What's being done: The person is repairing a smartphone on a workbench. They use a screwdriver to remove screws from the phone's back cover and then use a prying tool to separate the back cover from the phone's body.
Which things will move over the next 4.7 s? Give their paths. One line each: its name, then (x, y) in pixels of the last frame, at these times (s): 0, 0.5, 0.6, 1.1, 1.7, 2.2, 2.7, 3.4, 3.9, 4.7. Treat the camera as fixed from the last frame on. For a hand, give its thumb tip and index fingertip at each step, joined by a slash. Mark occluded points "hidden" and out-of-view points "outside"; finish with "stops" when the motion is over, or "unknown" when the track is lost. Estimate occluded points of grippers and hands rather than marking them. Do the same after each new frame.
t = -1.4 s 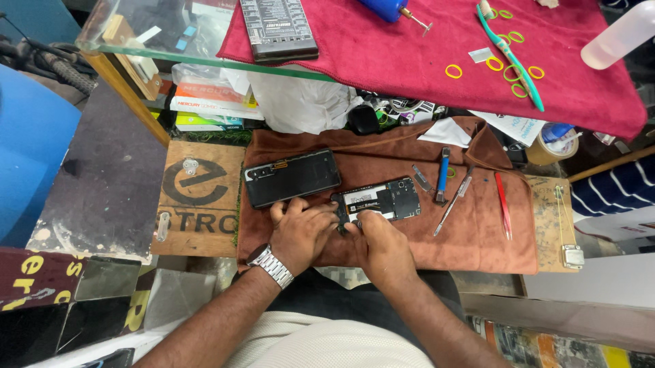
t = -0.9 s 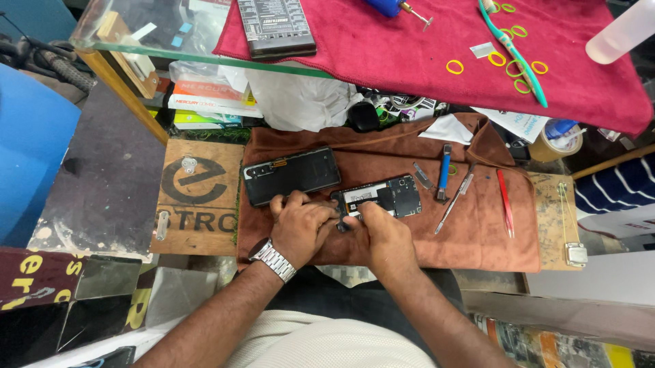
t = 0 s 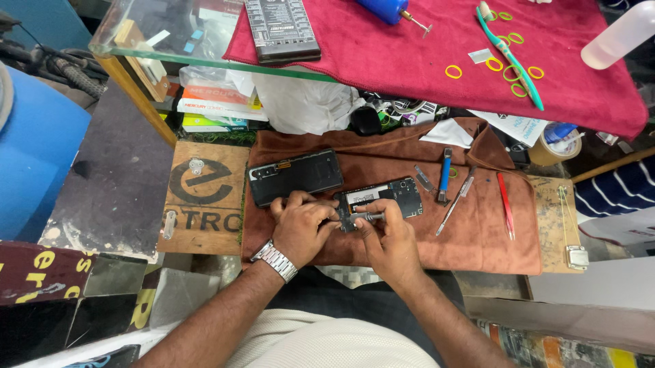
charging cable with white plug: (335, 224) (334, 222) (334, 222) (334, 220) (329, 215) (333, 216) (333, 216) (328, 214) stops
left hand: (337, 225)/(334, 221) (341, 236)/(337, 219) (341, 237)/(336, 218) (340, 238)/(336, 216) (325, 222)/(327, 213) (329, 162)/(328, 156) (327, 162)/(329, 159) (326, 202)/(317, 199) (325, 218)/(326, 212) (322, 212)/(323, 207)
right hand: (359, 220)/(367, 210) (355, 223)/(356, 209) (353, 223)/(353, 210) (356, 224)/(350, 210) (344, 224)/(349, 216) (347, 229)/(346, 198) (350, 225)/(345, 213) (340, 220)/(351, 210) (346, 221)/(332, 193) (339, 217)/(344, 211)

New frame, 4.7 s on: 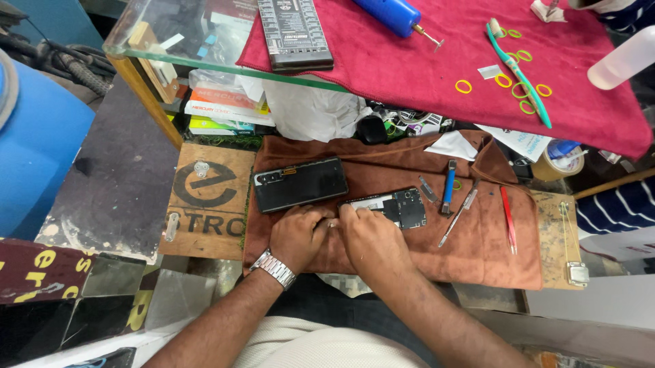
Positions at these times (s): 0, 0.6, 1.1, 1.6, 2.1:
left hand: (328, 222)/(328, 216) (328, 224)/(330, 217) (329, 225)/(329, 218) (329, 226)/(329, 217) (340, 233)/(336, 227)
right hand: (345, 227)/(350, 222) (353, 247)/(343, 225) (348, 232)/(353, 226) (351, 243)/(339, 214) (351, 220)/(353, 212)

